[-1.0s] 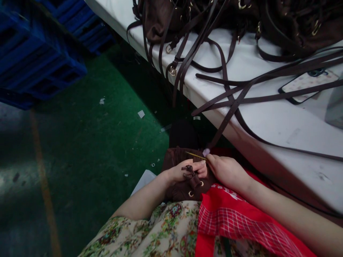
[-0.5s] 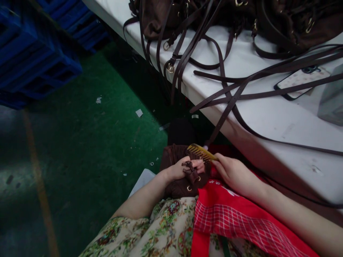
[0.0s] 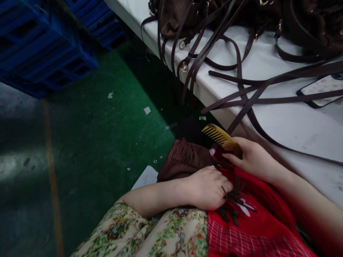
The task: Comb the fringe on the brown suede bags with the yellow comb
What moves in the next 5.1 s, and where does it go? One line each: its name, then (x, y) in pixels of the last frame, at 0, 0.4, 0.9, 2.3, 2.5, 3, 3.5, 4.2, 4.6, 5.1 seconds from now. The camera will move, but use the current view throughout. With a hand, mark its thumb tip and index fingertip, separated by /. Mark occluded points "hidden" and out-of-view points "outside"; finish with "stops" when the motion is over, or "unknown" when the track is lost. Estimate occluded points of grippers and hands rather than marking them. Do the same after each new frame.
yellow comb: (222, 139) (174, 155) hidden (204, 127) (210, 127) (202, 157) (199, 153) (199, 157) (213, 131) (200, 160)
brown suede fringed bag: (185, 164) (179, 171) (188, 184) (202, 181) (202, 181) (197, 187) (197, 190) (195, 192) stops
left hand: (229, 198)/(224, 193) (229, 201)/(224, 198) (182, 149)/(183, 158) (224, 166)/(224, 171) (224, 160)/(221, 172) (212, 165)/(210, 171) (214, 169)/(209, 177) (210, 172)/(211, 176) (212, 175)/(212, 178) (214, 177)/(215, 179)
right hand: (225, 152)/(223, 149) (194, 156)/(171, 150) (188, 157)/(180, 153) (214, 144)/(212, 140) (219, 143)/(214, 138) (214, 162)/(215, 166) (209, 159)/(212, 162) (210, 161)/(214, 165) (224, 142)/(225, 149) (215, 165)/(215, 166)

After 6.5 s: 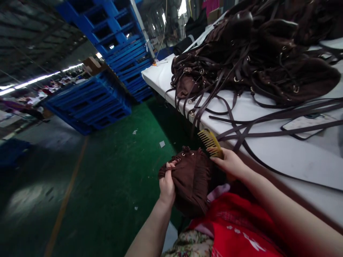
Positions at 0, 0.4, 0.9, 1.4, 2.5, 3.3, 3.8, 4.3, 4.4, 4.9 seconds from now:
yellow comb: (211, 143) (208, 166) (206, 147) (194, 182) (224, 147) (245, 160) (226, 165) (218, 178) (218, 184) (213, 178)
brown suede fringed bag: (188, 180) (193, 191) (198, 179) (190, 190) (208, 187) (215, 192) (214, 194) (210, 197) (209, 199) (204, 196)
left hand: (169, 164)/(175, 167) (173, 178)/(181, 177) (193, 197)/(193, 188) (199, 142)/(203, 155) (221, 180)/(219, 179) (225, 184)/(226, 187) (224, 188)/(229, 188) (226, 188)/(230, 194) (225, 190)/(230, 197) (225, 187)/(219, 202)
right hand: (211, 159)/(209, 155) (208, 185)/(208, 179) (208, 164)/(207, 160) (206, 200)/(204, 198) (223, 167)/(226, 166) (238, 174)/(243, 178) (224, 180)/(227, 184) (228, 183)/(229, 184) (229, 190)/(231, 193) (224, 185)/(225, 186)

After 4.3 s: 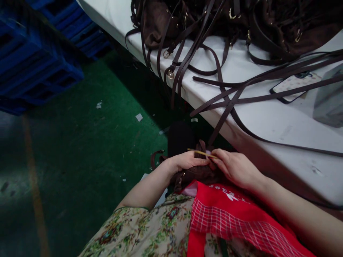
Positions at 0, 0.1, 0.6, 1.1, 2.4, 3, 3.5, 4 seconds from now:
yellow comb: (202, 153) (202, 159) (196, 151) (206, 148) (210, 150) (200, 160) (213, 141) (195, 156)
brown suede fringed bag: (194, 174) (193, 176) (188, 175) (187, 171) (183, 170) stops
left hand: (210, 164)/(213, 167) (210, 166)/(213, 170) (210, 164)/(202, 176) (215, 179)/(210, 188) (211, 176)/(205, 185) (210, 170)/(206, 179) (209, 170)/(204, 180) (207, 175)/(204, 182)
right hand: (213, 158)/(212, 157) (212, 164)/(213, 164) (206, 157)/(207, 157) (210, 156)/(211, 156) (212, 157)/(214, 159) (212, 168)/(212, 168) (218, 145)/(221, 151) (208, 162)/(214, 166)

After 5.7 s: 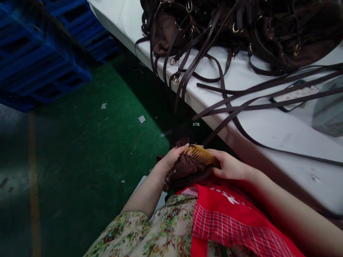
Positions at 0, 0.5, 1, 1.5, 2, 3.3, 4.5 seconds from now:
yellow comb: (201, 155) (204, 158) (216, 153) (209, 140) (199, 164) (202, 169) (215, 147)
brown suede fringed bag: (186, 170) (188, 169) (193, 174) (189, 181) (182, 185) (178, 185) (180, 179)
left hand: (190, 144)/(196, 154) (192, 144)/(192, 153) (208, 162)/(212, 168) (216, 173)/(215, 183) (214, 175)/(209, 186) (213, 179)/(214, 181) (197, 147)/(198, 160)
right hand: (213, 171)/(198, 157) (215, 175)/(204, 167) (219, 174)/(221, 178) (209, 153)/(211, 153) (209, 169)/(210, 172) (219, 177)/(218, 176) (218, 155)/(219, 159)

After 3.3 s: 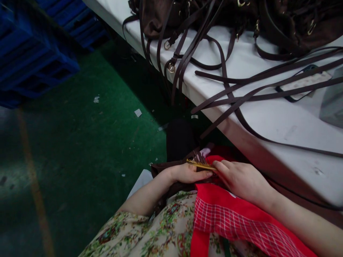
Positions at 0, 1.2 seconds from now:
yellow comb: (202, 165) (214, 141)
left hand: (214, 176)/(214, 178) (196, 143)/(197, 156)
right hand: (219, 174)/(218, 173) (218, 150)/(218, 153)

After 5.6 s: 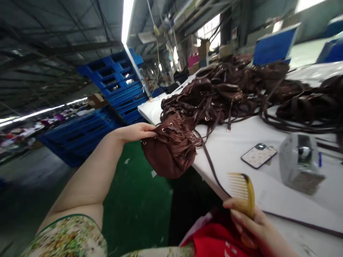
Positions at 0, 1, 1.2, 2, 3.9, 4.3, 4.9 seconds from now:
yellow comb: (243, 196) (178, 194) (181, 205) (196, 208) (196, 207) (195, 210) (199, 203)
brown suede fringed bag: (170, 148) (163, 220) (164, 220) (155, 231) (163, 251) outside outside
left hand: (158, 140)/(162, 138) (163, 206)/(167, 204) (164, 203)/(169, 202) unknown
right hand: (227, 210)/(219, 207) (179, 213)/(176, 194) (181, 222)/(183, 218) (193, 231)/(190, 235) (205, 216)/(207, 218) (205, 220)/(206, 219) (206, 211)/(209, 222)

